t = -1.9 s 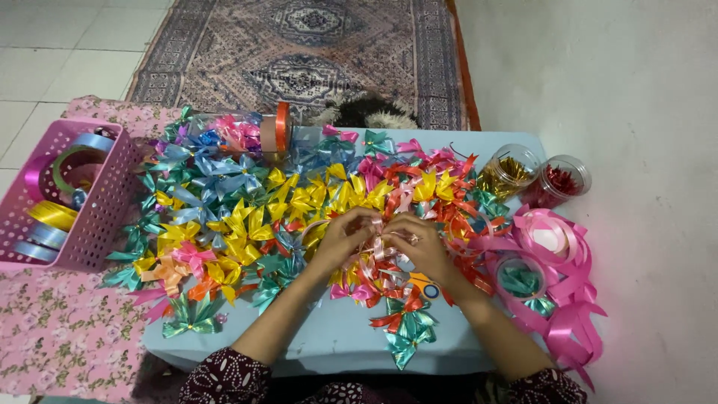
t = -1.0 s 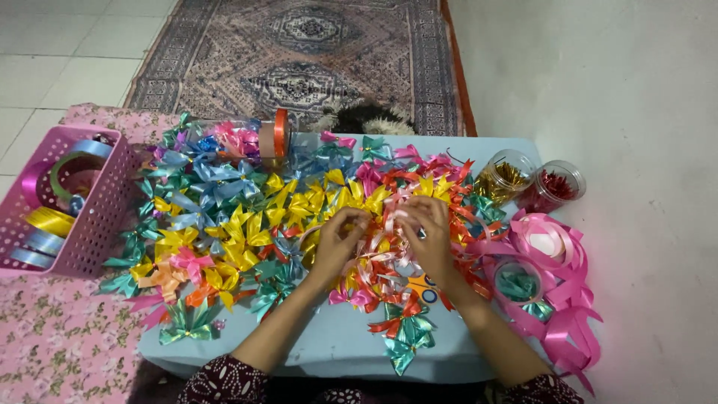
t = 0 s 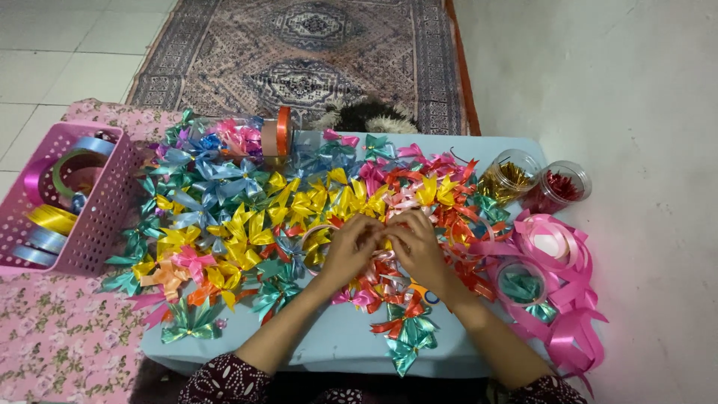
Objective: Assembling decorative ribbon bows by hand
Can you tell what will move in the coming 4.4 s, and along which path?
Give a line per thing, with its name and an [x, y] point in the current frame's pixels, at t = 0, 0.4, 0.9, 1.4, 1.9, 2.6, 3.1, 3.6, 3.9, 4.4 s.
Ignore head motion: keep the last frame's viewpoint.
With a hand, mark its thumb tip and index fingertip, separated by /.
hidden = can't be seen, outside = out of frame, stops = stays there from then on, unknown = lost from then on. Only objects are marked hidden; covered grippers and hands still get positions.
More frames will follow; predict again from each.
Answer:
pale pink ribbon strip: [384, 228] [387, 230] [424, 238] [430, 235] [426, 229] [390, 221] [373, 229] [373, 231] [363, 228] [373, 231]
left hand: [378, 240]/[385, 229] [377, 242]/[387, 229] [381, 243]/[390, 235] [380, 244]/[390, 236] [384, 244]/[394, 238] [407, 272]/[408, 266] [388, 244]/[390, 218] [389, 243]/[388, 250] [369, 223]/[374, 216] [383, 235]/[375, 253]
right hand: [389, 233]/[384, 233] [394, 232]/[391, 233] [456, 234]/[466, 240] [475, 219]/[480, 219] [458, 219]/[461, 216] [411, 224]/[419, 225] [387, 242]/[382, 236] [384, 248]/[381, 232] [379, 251]/[381, 237] [393, 240]/[390, 232]

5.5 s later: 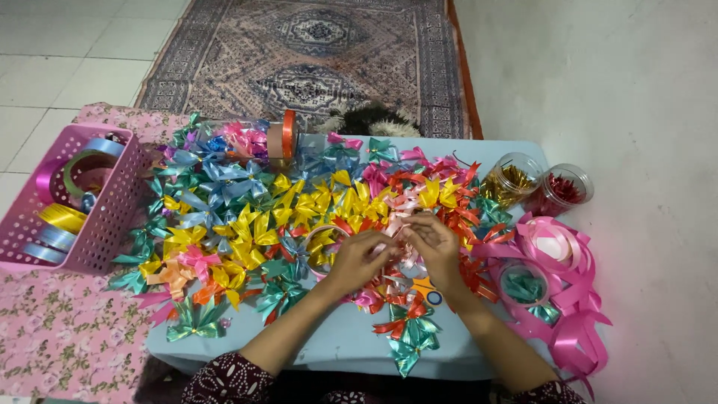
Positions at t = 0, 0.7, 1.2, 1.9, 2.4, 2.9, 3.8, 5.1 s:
pale pink ribbon strip: [393, 230] [394, 235] [387, 242] [376, 259] [374, 262] [375, 262] [369, 264] [391, 242]
left hand: [393, 251]/[394, 250] [392, 251]/[395, 245] [392, 246]/[387, 232] [390, 241]/[389, 236] [389, 241]/[388, 235] [390, 243]/[390, 236] [389, 246]/[390, 238] [392, 249]/[392, 244]
right hand: [405, 230]/[404, 220] [400, 233]/[404, 228] [392, 236]/[395, 227] [393, 237]/[394, 230] [393, 235]/[391, 231] [395, 238]/[392, 233] stops

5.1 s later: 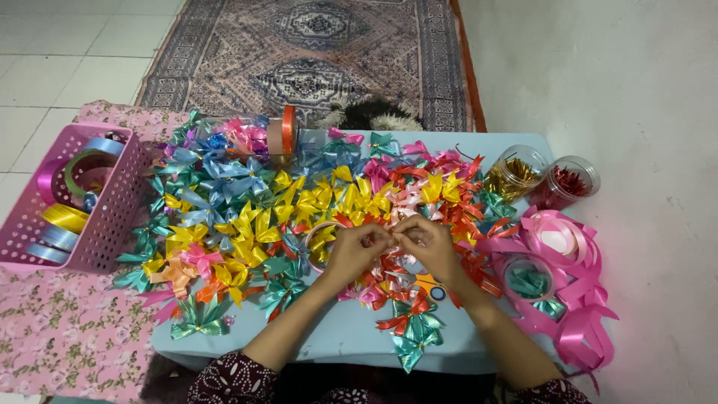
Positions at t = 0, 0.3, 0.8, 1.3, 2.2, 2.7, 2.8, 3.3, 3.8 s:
pale pink ribbon strip: [390, 239] [392, 237] [382, 249] [375, 247] [392, 241] [392, 242] [393, 242] [391, 241] [381, 239]
left hand: [391, 246]/[391, 241] [393, 246]/[393, 235] [387, 243]/[386, 237] [383, 235]/[383, 232] [390, 247]/[393, 241] [390, 249]/[393, 241] [391, 247]/[393, 240] [387, 242]/[389, 237] [383, 234]/[386, 230]
right hand: [396, 238]/[395, 234] [395, 234]/[403, 224] [409, 258]/[403, 251] [431, 296]/[413, 276] [398, 242]/[395, 237] [399, 243]/[397, 239] [400, 241]/[399, 239] [428, 248]/[425, 248] [436, 293]/[407, 274]

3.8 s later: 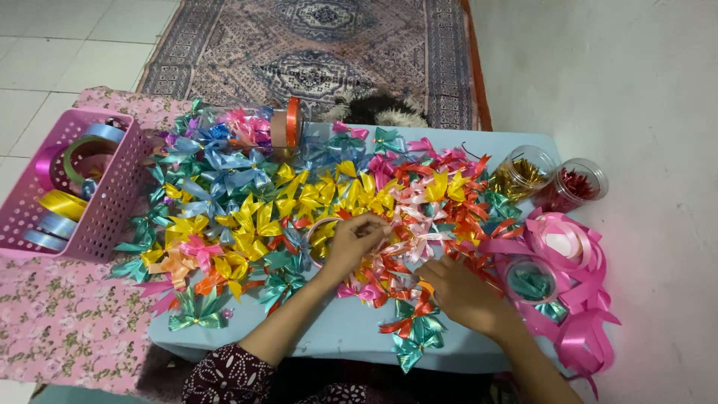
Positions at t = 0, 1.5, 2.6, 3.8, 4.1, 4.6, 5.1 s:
pale pink ribbon strip: [386, 237] [375, 253] [378, 253] [382, 247] [389, 251] [385, 260] [369, 217]
small orange scissors: [427, 286] [399, 259] [400, 260] [441, 289] stops
left hand: [388, 231]/[392, 228] [388, 227]/[386, 226] [387, 226]/[386, 228] [393, 234]/[385, 229] [390, 240]/[395, 234] [395, 253]/[402, 234] [391, 235]/[390, 234]
right hand: [440, 292]/[412, 272] [395, 271]/[392, 240] [399, 268]/[396, 242] [443, 290]/[431, 271] [401, 243]/[395, 225] [410, 233]/[408, 228] [402, 241]/[404, 233]

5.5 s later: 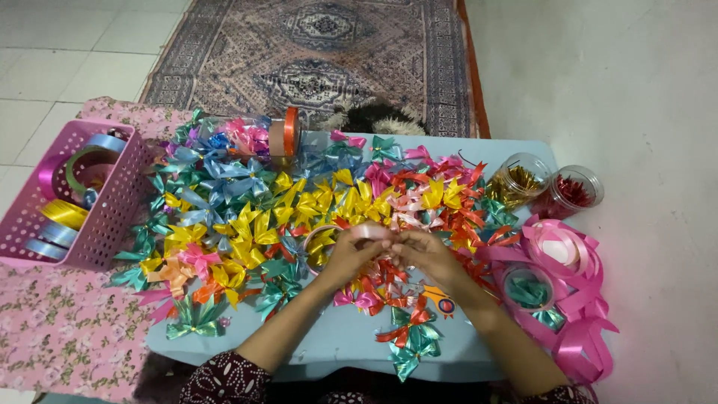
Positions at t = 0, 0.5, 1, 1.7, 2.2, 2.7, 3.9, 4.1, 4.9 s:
pale pink ribbon strip: [371, 232] [382, 225] [397, 209] [387, 224] [382, 217] [382, 219] [385, 232] stops
left hand: [395, 246]/[397, 239] [388, 247]/[385, 237] [387, 237]/[385, 234] [384, 237]/[379, 234] [389, 243]/[386, 236] [388, 241]/[384, 224] [393, 255]/[393, 244] [391, 248]/[393, 240] [388, 248]/[389, 239]
right hand: [393, 249]/[389, 246] [392, 247]/[395, 244] [410, 238]/[420, 238] [397, 246]/[407, 241] [388, 251]/[396, 233] [394, 243]/[399, 224] [398, 246]/[399, 240] stops

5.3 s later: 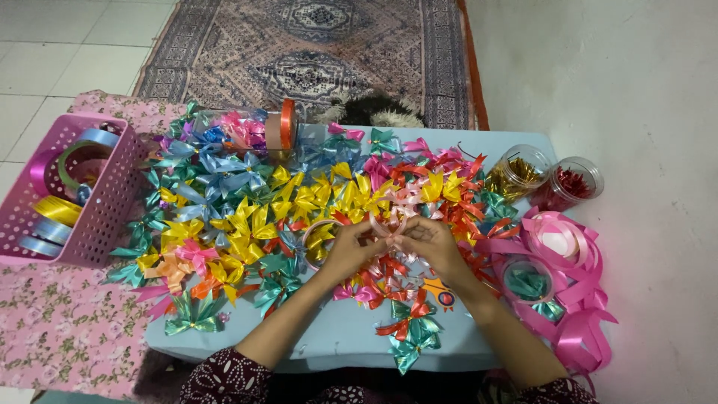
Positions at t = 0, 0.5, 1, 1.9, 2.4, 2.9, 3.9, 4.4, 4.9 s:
pale pink ribbon strip: [388, 229] [396, 228] [387, 244] [386, 239] [388, 238] [387, 239] [394, 234] [398, 241] [397, 240]
left hand: [388, 245]/[389, 233] [390, 250]/[391, 244] [390, 256]/[388, 248] [388, 249]/[391, 242] [391, 246]/[396, 241] [390, 246]/[392, 242] [391, 245]/[394, 246] stops
right hand: [392, 241]/[398, 235] [418, 217]/[403, 219] [397, 246]/[401, 242] [395, 243]/[398, 232] [396, 242]/[400, 229] [395, 241]/[398, 233] [392, 242]/[393, 225] [396, 247]/[396, 221] [397, 245]/[397, 227]

